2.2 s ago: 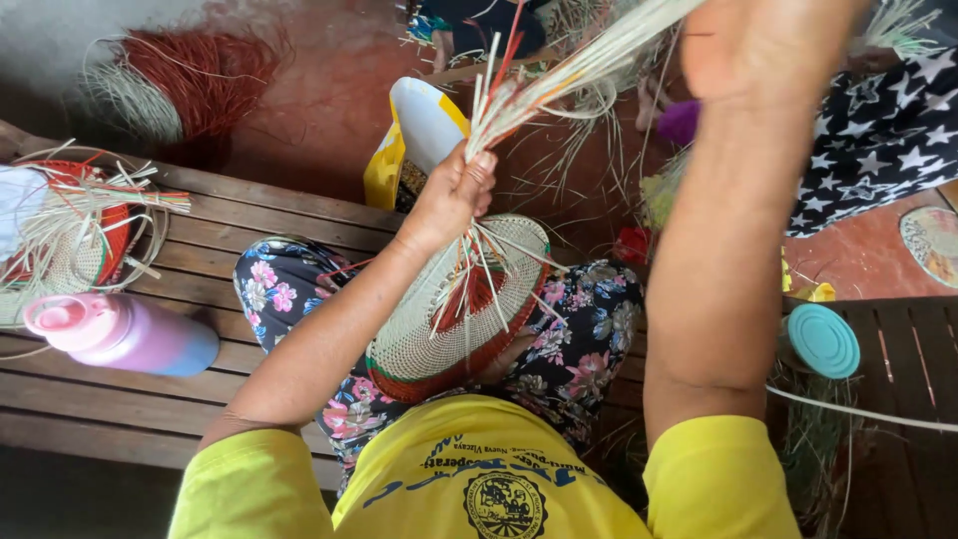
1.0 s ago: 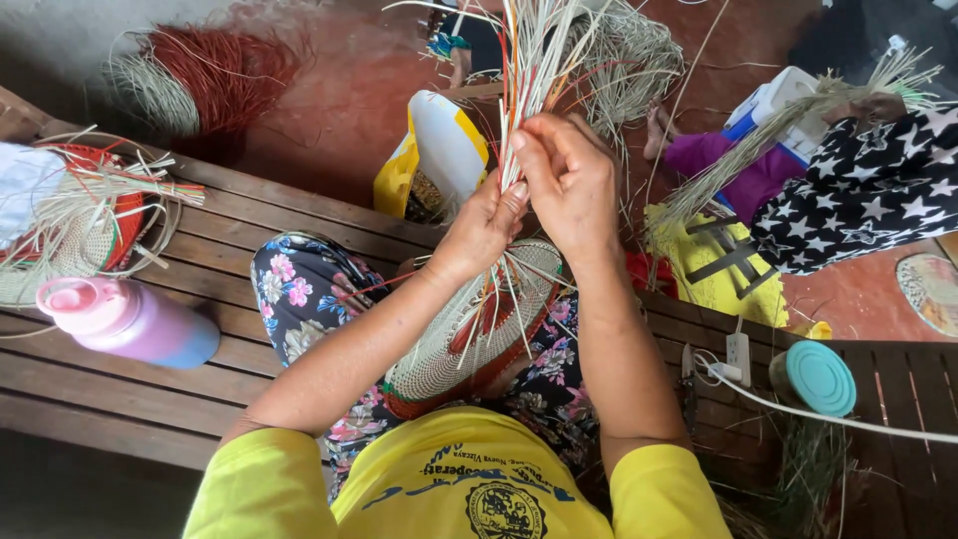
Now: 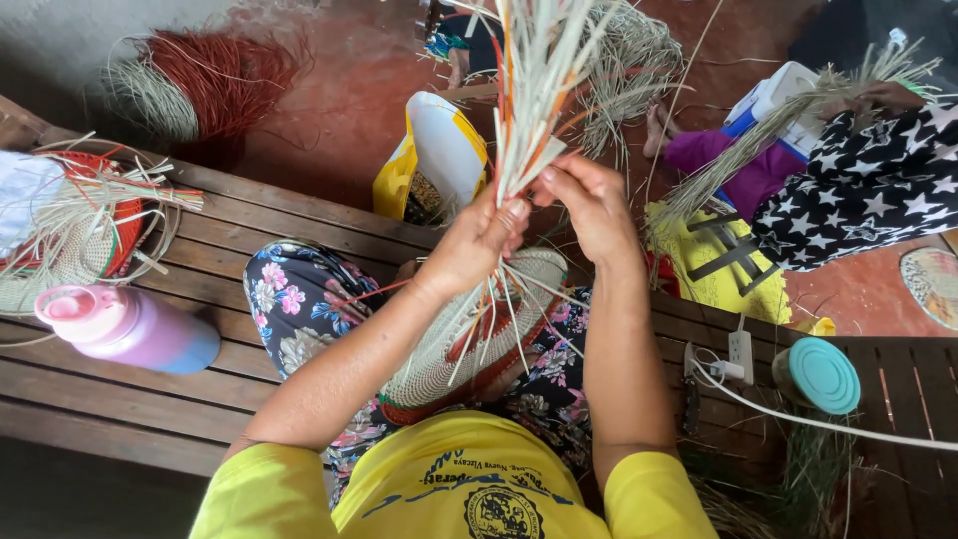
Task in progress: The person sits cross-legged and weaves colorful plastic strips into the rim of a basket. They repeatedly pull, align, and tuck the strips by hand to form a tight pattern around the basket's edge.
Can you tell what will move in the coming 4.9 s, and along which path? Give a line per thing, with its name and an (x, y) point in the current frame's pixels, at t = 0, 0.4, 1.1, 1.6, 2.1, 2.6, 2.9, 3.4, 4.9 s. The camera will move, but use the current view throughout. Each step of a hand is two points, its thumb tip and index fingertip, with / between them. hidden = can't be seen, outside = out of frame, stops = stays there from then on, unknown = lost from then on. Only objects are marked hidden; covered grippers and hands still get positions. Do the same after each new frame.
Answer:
woven cream and red basket with long loose strands: (479, 322) (498, 337) (488, 339) (487, 328) (489, 328) (487, 331) (485, 331) (482, 333) (495, 332)
left hand: (522, 196)/(526, 210) (553, 234)/(552, 257) (520, 217)/(534, 235) (498, 206)/(520, 198) (498, 193)/(524, 201) (501, 195)/(531, 201) (504, 189)/(540, 187) (498, 178)/(541, 201) (525, 211)/(554, 208)
right hand: (542, 172)/(531, 180) (484, 202)/(483, 203) (500, 217)/(481, 211) (523, 217)/(515, 209) (511, 212)/(511, 202) (509, 222)/(507, 220) (504, 213)/(512, 215) (507, 203)/(506, 170) (524, 171)/(524, 168)

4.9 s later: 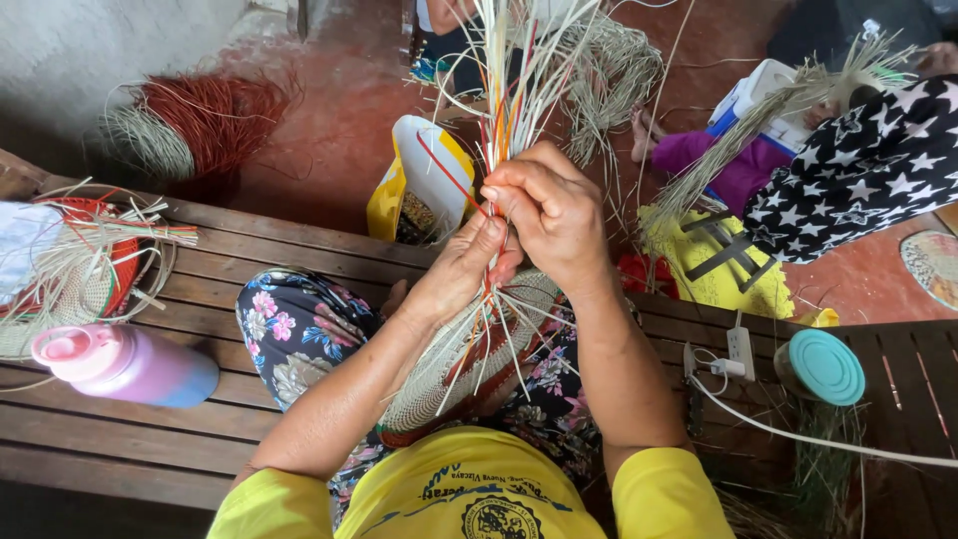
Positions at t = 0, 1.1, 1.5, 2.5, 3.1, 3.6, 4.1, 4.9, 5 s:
left hand: (498, 221)/(528, 216) (504, 209)/(534, 218) (503, 202)/(517, 215) (482, 192)/(496, 209) (463, 184)/(486, 197) (452, 181)/(472, 193) (486, 208)/(510, 228) (456, 186)/(478, 178) (456, 190)/(473, 175)
right hand: (487, 183)/(485, 180) (470, 106)/(481, 171) (468, 88)/(476, 135) (520, 107)/(507, 88) (538, 175)/(525, 183) (546, 205)/(529, 206) (519, 178)/(507, 169) (459, 225)/(442, 204) (434, 221)/(418, 196)

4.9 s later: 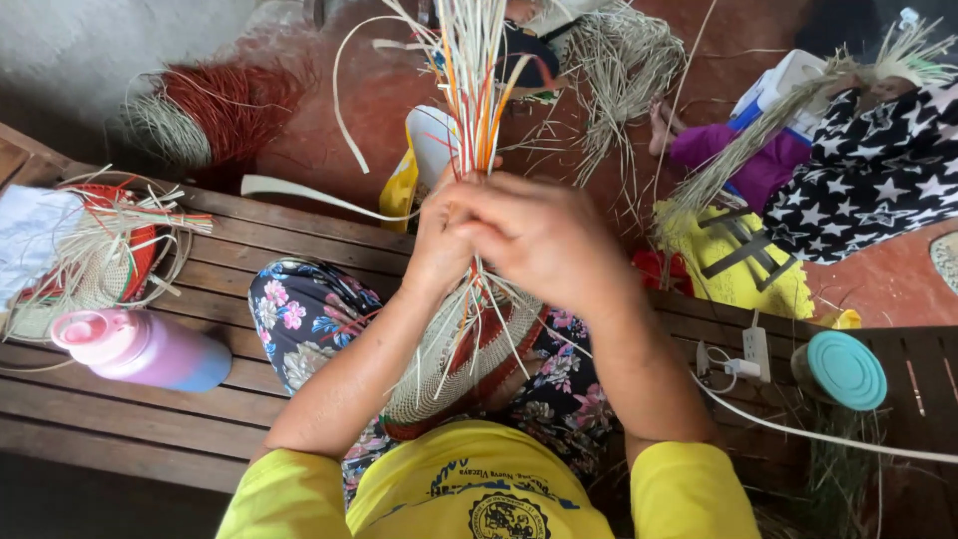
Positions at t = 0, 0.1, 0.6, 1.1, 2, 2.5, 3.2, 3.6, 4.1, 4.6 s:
woven cream and red basket with long loose strands: (470, 338) (470, 348) (463, 335) (464, 335) (479, 343) (468, 361) (452, 345) (454, 342) (465, 343) (464, 340)
left hand: (465, 181)/(488, 174) (465, 185)/(483, 171) (465, 219)/(482, 184) (445, 193)/(491, 189) (488, 221)/(501, 201) (476, 206)/(488, 186) (473, 224)/(472, 167) (457, 164)/(442, 136) (460, 135)/(472, 143) (487, 150)/(502, 163)
right hand: (466, 221)/(450, 199) (442, 216)/(427, 191) (498, 227)/(493, 213) (512, 214)/(502, 211) (455, 179)/(450, 178) (436, 220)/(428, 218) (466, 303)/(456, 284) (471, 301)/(456, 289) (517, 212)/(510, 202) (483, 166)/(473, 171)

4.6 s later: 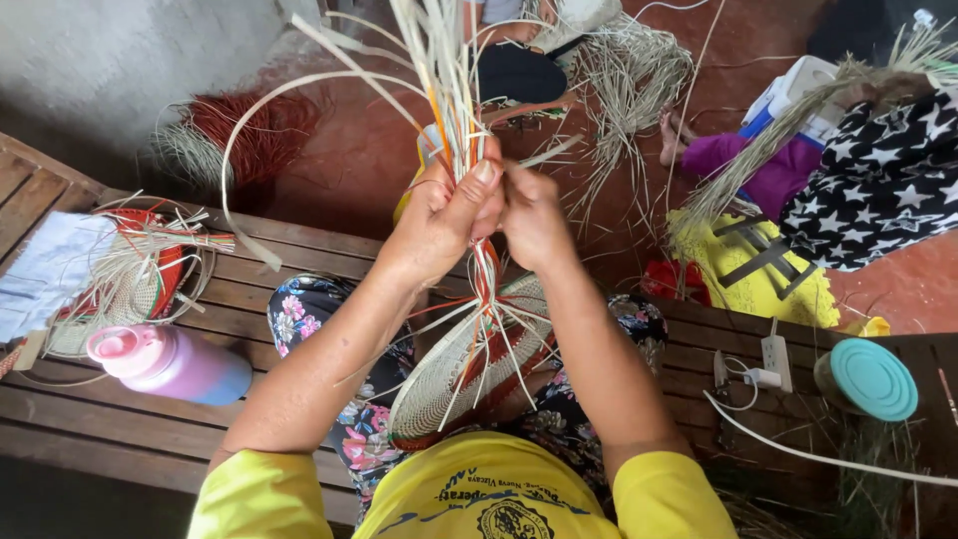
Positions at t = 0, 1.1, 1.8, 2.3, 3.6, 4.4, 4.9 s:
left hand: (489, 163)/(503, 174) (488, 169)/(466, 195) (476, 273)/(490, 195) (505, 227)/(520, 215) (478, 199)/(509, 217) (484, 196)/(499, 208) (481, 196)/(488, 176)
right hand: (489, 178)/(479, 184) (450, 232)/(432, 216) (505, 191)/(504, 179) (532, 174)/(526, 170) (545, 171)/(528, 167) (492, 214)/(475, 202) (505, 209)/(492, 205)

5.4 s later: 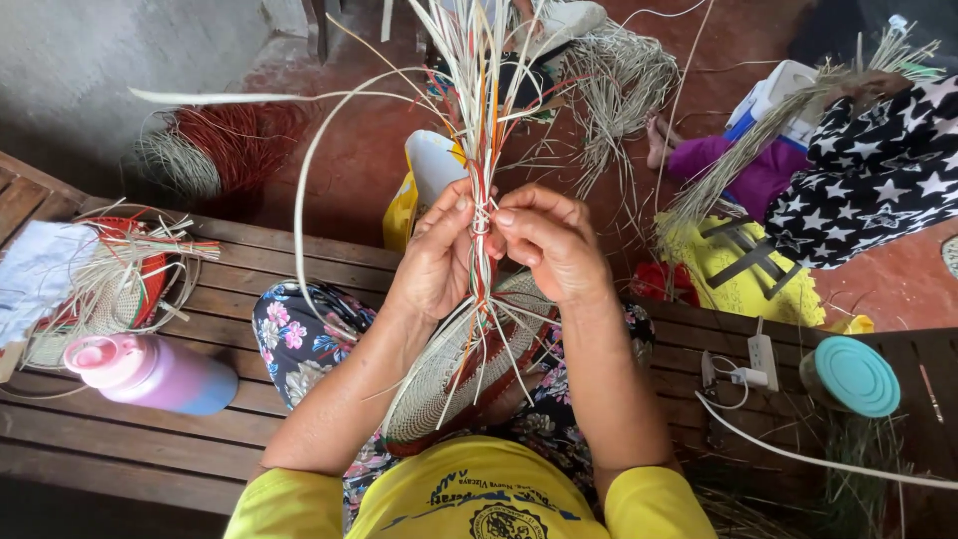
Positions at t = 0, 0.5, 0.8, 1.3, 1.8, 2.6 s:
right hand: (496, 218)/(493, 210) (489, 217)/(492, 222) (481, 213)/(482, 220) (481, 205)/(485, 207) (473, 204)/(479, 208) (471, 205)/(464, 188)

